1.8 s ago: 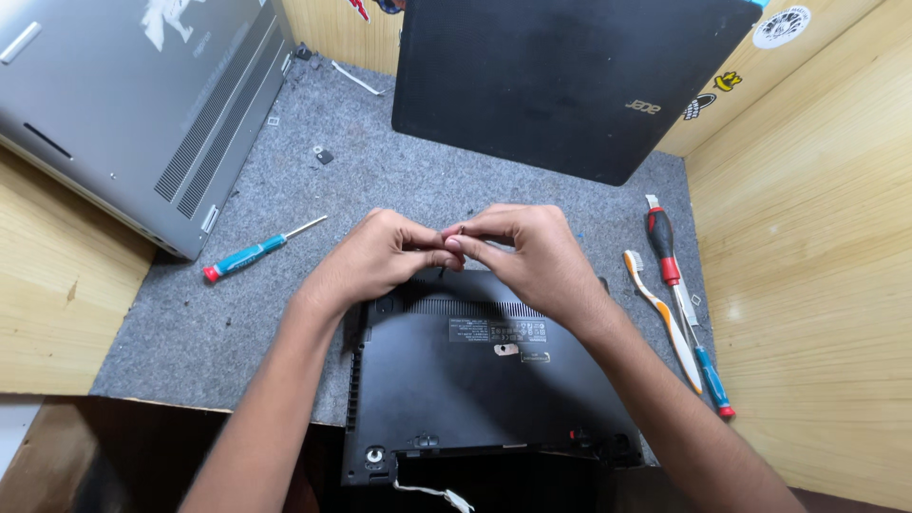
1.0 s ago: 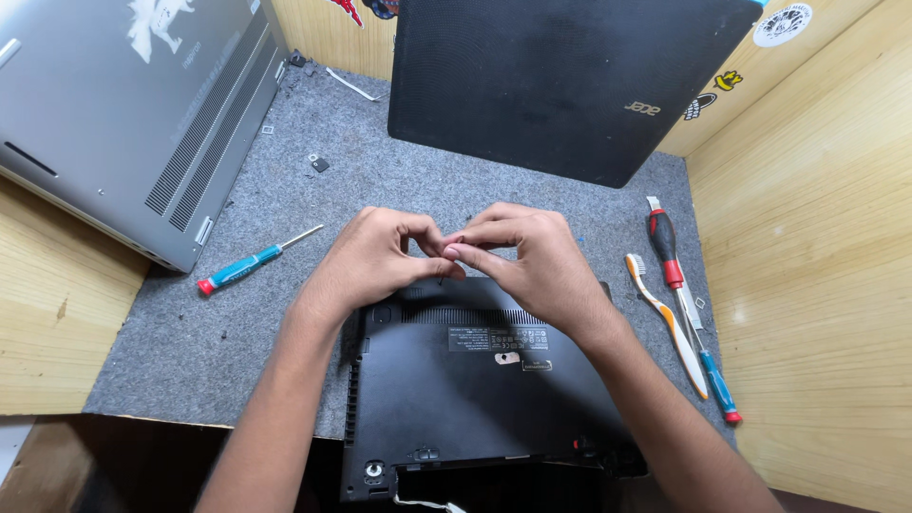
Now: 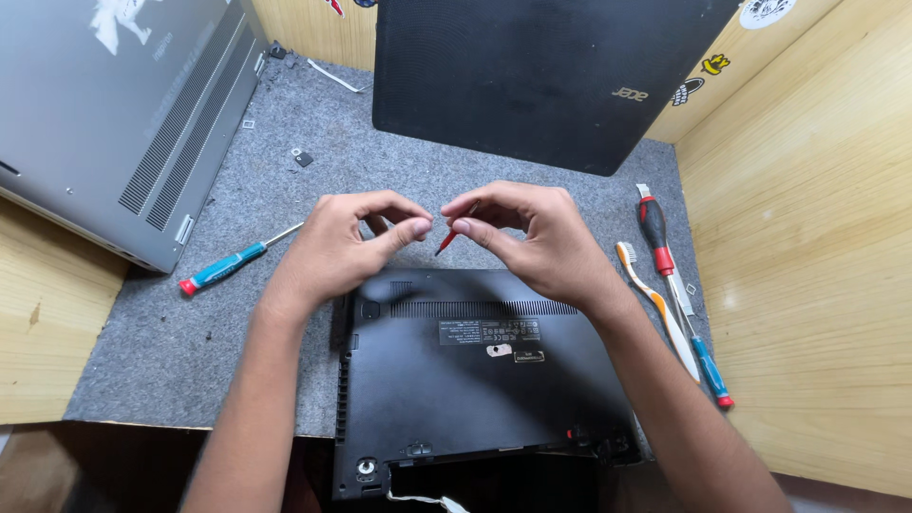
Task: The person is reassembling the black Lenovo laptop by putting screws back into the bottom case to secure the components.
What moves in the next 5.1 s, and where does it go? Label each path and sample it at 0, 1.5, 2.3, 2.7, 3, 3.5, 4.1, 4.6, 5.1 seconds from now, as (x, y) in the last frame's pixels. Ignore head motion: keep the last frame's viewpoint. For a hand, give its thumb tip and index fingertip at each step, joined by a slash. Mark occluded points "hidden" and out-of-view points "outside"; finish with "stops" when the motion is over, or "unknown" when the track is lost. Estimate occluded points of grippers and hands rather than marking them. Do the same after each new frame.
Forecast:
teal screwdriver with red cap: (237, 261) (442, 220) (444, 224) (443, 226) (445, 226) (445, 231) (443, 235) (449, 237) (437, 245)
thin red screwdriver: (449, 238) (486, 228) stops
left hand: (426, 227)/(432, 222) (446, 225)/(445, 195) (449, 231)/(452, 209) (450, 234)/(453, 212) (450, 233)/(452, 212) (452, 237)/(455, 216) (454, 248)/(470, 214) (459, 250)/(463, 230) (465, 257)/(451, 206)
right hand: (458, 224)/(441, 209) (425, 229)/(399, 203) (445, 217)/(439, 199) (449, 221)/(443, 203) (450, 221)/(445, 203) (450, 227)/(448, 210) (452, 209)/(442, 188) (454, 216)/(451, 196) (440, 224)/(438, 206)

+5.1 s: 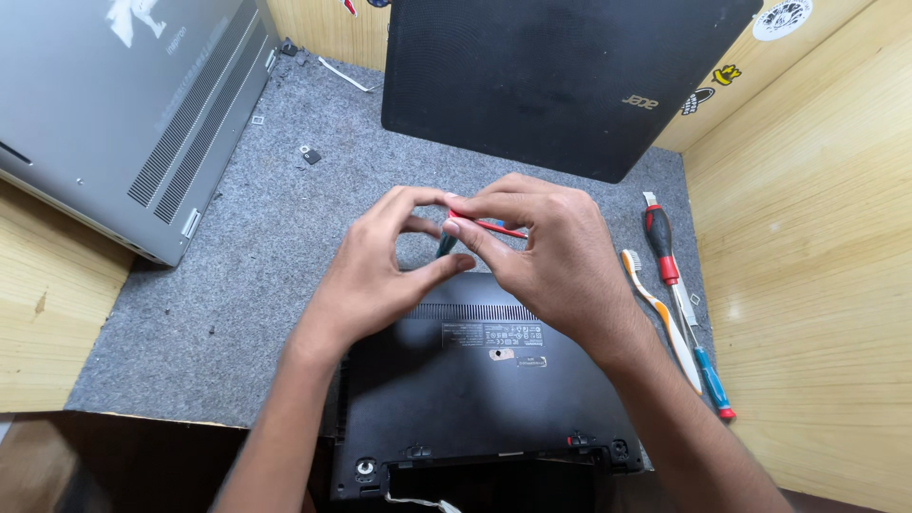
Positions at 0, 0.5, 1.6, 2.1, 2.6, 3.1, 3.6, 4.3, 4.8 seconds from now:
black Lenovo laptop: (480, 370) (480, 370) (480, 370) (480, 370) (474, 386) (475, 386) (508, 293) (518, 324) (522, 319)
teal screwdriver with red cap: (445, 248) (463, 238) (439, 249) (470, 242) (461, 217) (362, 160) (312, 253) (360, 295) (367, 299)
left hand: (472, 260)/(459, 209) (464, 248)/(478, 216) (477, 250)/(480, 247) (484, 259)/(486, 228) (457, 226)/(483, 209) (369, 160)/(360, 112) (316, 243)/(299, 177) (390, 301)/(375, 258) (421, 314)/(382, 269)
right hand: (448, 226)/(447, 208) (472, 218)/(471, 204) (441, 221)/(440, 210) (484, 224)/(485, 206) (469, 202)/(465, 184) (444, 372)/(463, 287) (487, 279)/(507, 219) (482, 426)/(464, 361) (556, 354)/(546, 331)

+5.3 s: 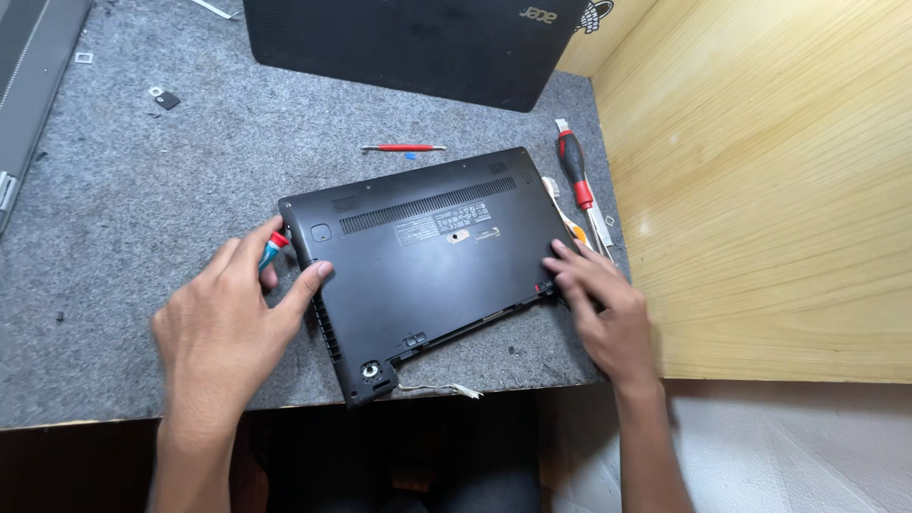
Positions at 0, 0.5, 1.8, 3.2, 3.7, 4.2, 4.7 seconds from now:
teal screwdriver with red cap: (265, 258) (333, 334) (348, 375) hidden hidden hidden hidden
left hand: (326, 265)/(278, 218) (358, 347)/(351, 263) (375, 391)/(364, 336) (339, 388)/(373, 341) (355, 386)/(333, 368) (365, 427)/(377, 361) (341, 393)/(329, 389)
right hand: (560, 280)/(546, 259) (476, 315)/(474, 257) (433, 312)/(437, 254) (371, 408)/(305, 355) (377, 412)/(313, 364) (376, 413)/(322, 364) (361, 421)/(300, 379)

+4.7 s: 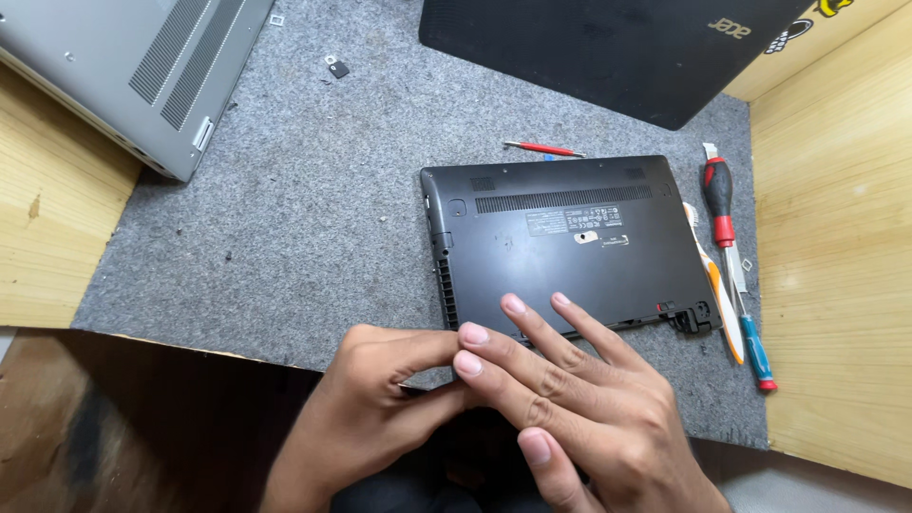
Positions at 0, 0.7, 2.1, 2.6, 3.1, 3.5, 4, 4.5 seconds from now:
teal screwdriver with red cap: hidden hidden (472, 342) (500, 349) (505, 338) (501, 334) (496, 327) (370, 222)
left hand: (490, 386)/(477, 379) (498, 380)/(518, 362) (512, 351)/(489, 330) (517, 341)/(520, 321) (510, 327)/(521, 308) (498, 346)/(505, 335) (493, 339)/(511, 326) (394, 261)/(422, 211)
right hand: (535, 425)/(466, 364) (564, 412)/(503, 348) (521, 386)/(482, 361) (565, 415)/(535, 364) (562, 410)/(531, 359) (541, 413)/(510, 358) (573, 415)/(549, 368) (571, 145)/(564, 138)

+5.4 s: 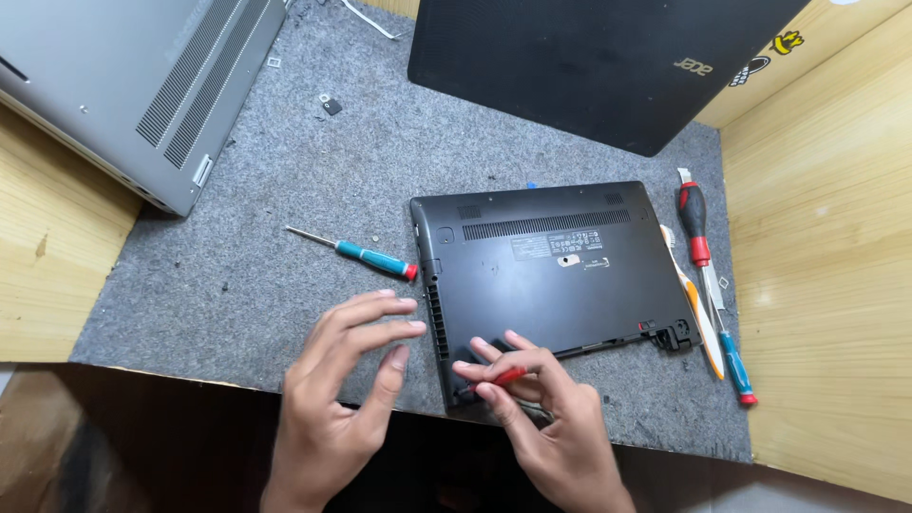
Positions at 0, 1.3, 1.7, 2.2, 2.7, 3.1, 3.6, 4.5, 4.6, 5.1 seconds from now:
thin red screwdriver: (502, 379) (456, 390) (462, 394) (468, 400) (476, 406) (476, 405) (477, 402) (468, 403) (475, 405) (462, 399)
left hand: (404, 350)/(419, 329) (447, 390)/(462, 388) (482, 412)/(496, 414) (471, 408)/(469, 404) (485, 402)/(478, 393) (465, 410)/(489, 394) (480, 406)/(473, 397) (484, 415)/(488, 389) (472, 415)/(479, 408) (473, 406)/(461, 392)
right hand: (482, 389)/(489, 383) (474, 404)/(445, 389) (477, 417)/(453, 418) (546, 385)/(537, 366) (493, 436)/(485, 403) (491, 419)/(489, 409) (476, 424)/(483, 392) (486, 407)/(496, 366) (486, 406)/(502, 355) (475, 415)/(490, 351)

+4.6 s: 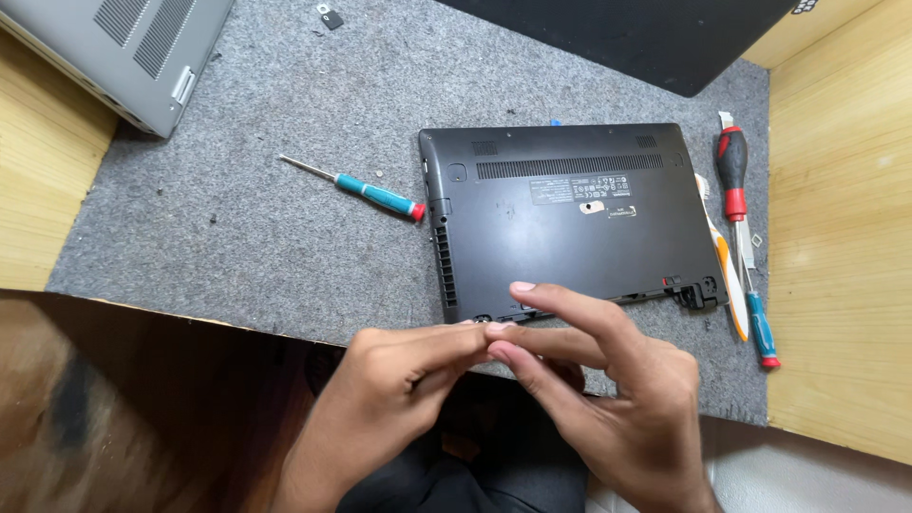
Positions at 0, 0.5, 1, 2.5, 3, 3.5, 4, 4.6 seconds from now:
thin red screwdriver: (489, 349) (475, 345) (472, 345) (478, 346) (495, 335) (474, 340) (492, 224) (542, 254)
left hand: (482, 361)/(491, 354) (484, 352)/(471, 337) (489, 357)/(465, 336) (481, 349)/(499, 334) (419, 295)/(440, 264) (418, 280)/(437, 259) (469, 307)/(428, 213) (500, 386)/(481, 339)
right hand: (499, 351)/(521, 295) (487, 360)/(508, 290) (482, 364)/(500, 298) (483, 356)/(509, 274) (513, 346)/(554, 266) (478, 359)/(493, 296) (509, 224)/(522, 202) (570, 241)/(595, 227)

